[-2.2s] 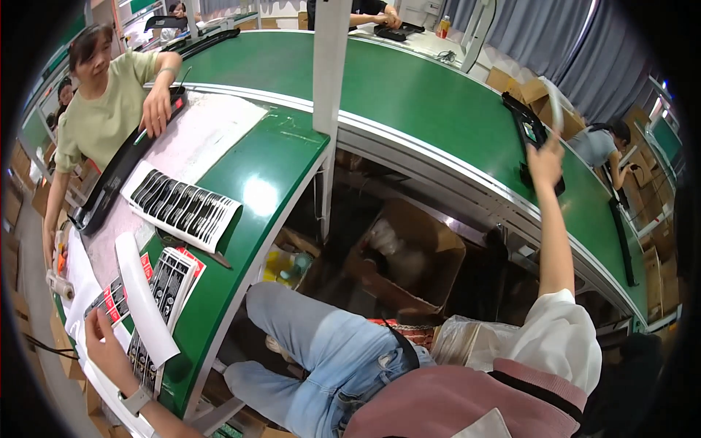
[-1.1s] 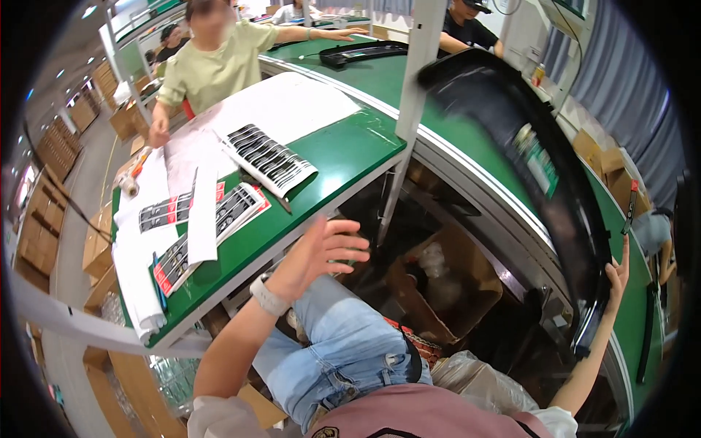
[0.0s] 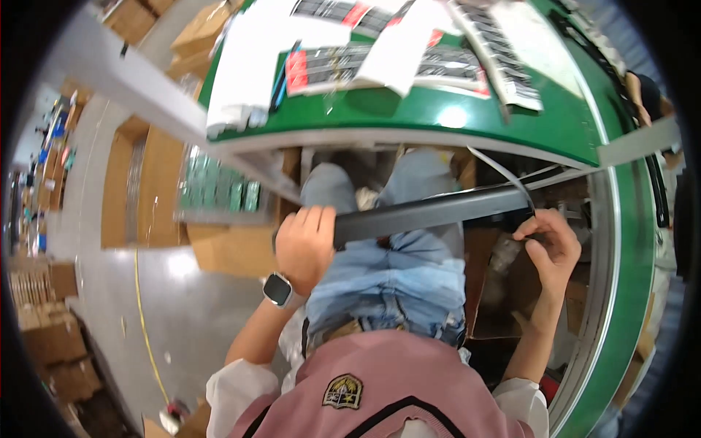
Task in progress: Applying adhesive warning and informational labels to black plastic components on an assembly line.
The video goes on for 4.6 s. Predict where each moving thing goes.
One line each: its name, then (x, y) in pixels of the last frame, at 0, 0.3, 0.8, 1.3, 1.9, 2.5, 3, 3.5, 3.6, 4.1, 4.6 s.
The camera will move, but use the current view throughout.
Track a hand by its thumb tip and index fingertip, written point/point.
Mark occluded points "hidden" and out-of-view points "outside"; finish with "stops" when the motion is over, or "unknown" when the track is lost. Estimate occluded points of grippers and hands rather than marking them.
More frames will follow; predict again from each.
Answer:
black plastic console panel: (411, 216) (373, 222) (344, 218) (350, 223) (353, 229) (358, 229) (365, 231) (358, 227) (369, 221) (384, 220) (659, 244)
black and red warning label: (504, 175) (345, 244) (336, 217) (317, 237) (316, 244) (316, 246) (317, 247) (310, 245) (311, 242) (310, 243) hidden
left hand: (336, 235)/(328, 215) (323, 230)/(311, 220) (262, 230)/(274, 220) (287, 244)/(283, 252) (288, 246)/(276, 258) (289, 250)/(266, 264) (289, 249)/(265, 264) (287, 244)/(267, 262) (288, 242)/(269, 260) (276, 245)/(262, 260) (329, 193)/(322, 184)
right hand: (523, 243)/(528, 211) (403, 234)/(402, 224) (378, 208)/(379, 207) (354, 226)/(360, 224) (352, 235)/(358, 232) (351, 234)/(359, 233) (350, 235)/(356, 233) (339, 257)/(323, 225) (334, 256)/(303, 234) (477, 207)/(468, 187) (609, 342)/(611, 340)

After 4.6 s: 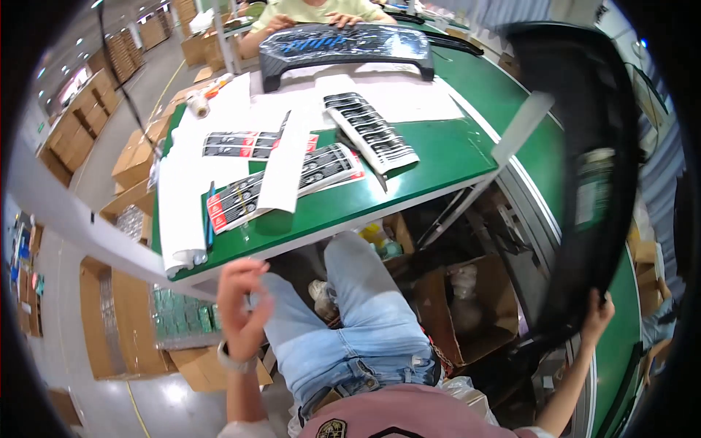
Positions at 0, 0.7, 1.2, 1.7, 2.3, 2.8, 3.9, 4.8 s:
black plastic console panel: (594, 181) (594, 233) (564, 208) (564, 208) hidden hidden hidden hidden
white label backing sheet: (285, 162) (288, 164) (298, 198) (336, 239) (291, 242) (295, 246) (213, 322) (206, 309)
black and red warning label: hidden hidden hidden (318, 233) (312, 232) (314, 241) (307, 238) (283, 304)
left hand: (265, 298)/(258, 292) (280, 156)/(265, 154) (298, 201)/(296, 189) (306, 248)/(307, 231) (295, 245)/(291, 224) (297, 251)/(297, 231) (213, 330)/(211, 328) (292, 319)/(303, 325)
right hand: (590, 291)/(592, 288) (608, 225)/(614, 221) (332, 192)/(317, 173) (327, 232)/(331, 227) (322, 249)/(326, 242) (321, 249)/(324, 245) (322, 260)/(332, 256) (319, 354)/(307, 348)

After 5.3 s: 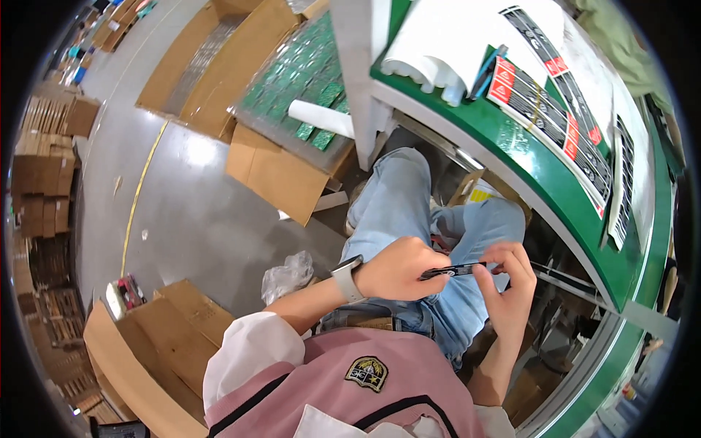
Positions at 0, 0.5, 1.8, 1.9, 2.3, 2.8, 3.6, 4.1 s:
black plastic console panel: hidden hidden outside outside outside (537, 434) (498, 283) (472, 274)
black and red warning label: (455, 269) (475, 241) outside outside (573, 418) outside (516, 258) (442, 271)
left hand: (443, 280)/(426, 273) (427, 250)/(408, 252) (552, 299)/(559, 290) (545, 288)/(551, 279) (544, 386)/(536, 390) (534, 398)/(559, 398) (412, 239)/(423, 208) (400, 234)/(408, 238)
right hand: (474, 270)/(484, 259) (512, 262)/(516, 263) outside outside (523, 436)/outside outside (508, 305)/(533, 283) (487, 298)/(493, 296)

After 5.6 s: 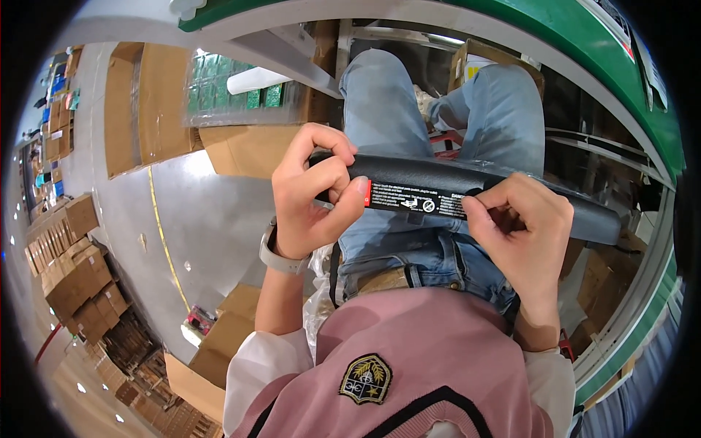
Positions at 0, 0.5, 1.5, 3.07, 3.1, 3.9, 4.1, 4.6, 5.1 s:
black plastic console panel: (466, 188) (470, 188) (531, 194) hidden hidden hidden hidden hidden hidden
black and red warning label: (414, 200) (402, 198) (382, 173) hidden hidden hidden hidden hidden hidden
black and red warning label: hidden hidden hidden hidden hidden (603, 14) (600, 14) (564, 102) (620, 200)
left hand: (359, 185)/(331, 197) (352, 181)/(309, 183) (319, 159)/(290, 169) unknown
right hand: (471, 200)/(489, 209) (467, 198)/(485, 206) (543, 213)/(538, 177) unknown

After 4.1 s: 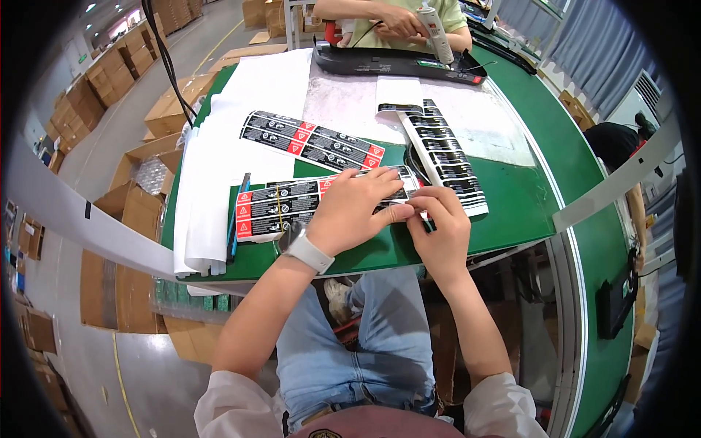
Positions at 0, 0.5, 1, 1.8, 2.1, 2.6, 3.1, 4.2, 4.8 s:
black plastic console panel: hidden hidden hidden (620, 399) (607, 402) (604, 403) (591, 358) (370, 347) (353, 353)
black and red warning label: (396, 203) (374, 290) (432, 322) (602, 287) hidden outside outside (511, 299) (320, 366)
left hand: (401, 205)/(400, 184) (409, 230)/(408, 201) (421, 332)/(417, 323) (365, 316)/(360, 320) (366, 342)/(360, 344) (389, 335)/(384, 339) (475, 298)/(481, 313) (296, 363)/(287, 341) (270, 373)/(287, 362)
right hand: (411, 211)/(414, 206) (414, 321)/(420, 314) (440, 319)/(456, 305) (589, 309)/(605, 302) unknown

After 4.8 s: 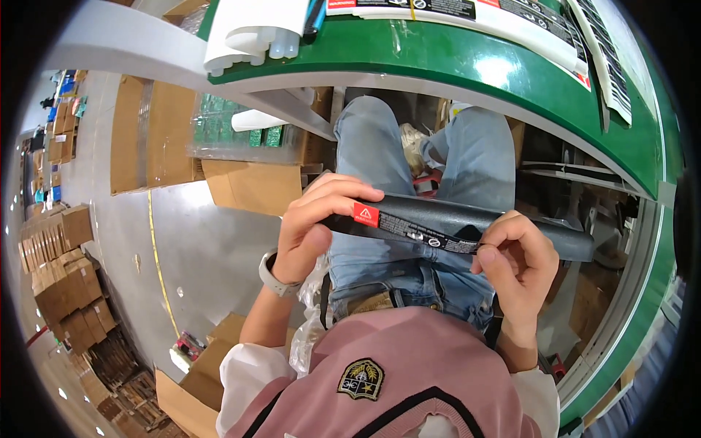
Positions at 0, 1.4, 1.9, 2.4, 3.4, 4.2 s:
black plastic console panel: (455, 221) (452, 227) (458, 225) (458, 225) (510, 226) (640, 321)
black and red warning label: (416, 231) (425, 235) (418, 231) (417, 231) (407, 215) hidden
left hand: (339, 230)/(363, 214) (377, 226)/(351, 235) (374, 218)/(335, 217) (373, 219)/(333, 218) (351, 203)/(320, 204) (515, 139)/(505, 129)
right hand: (476, 252)/(486, 246) (470, 237)/(487, 246) (469, 234)/(484, 241) (467, 235)/(480, 241) (562, 243)/(569, 223) (628, 351)/(630, 351)

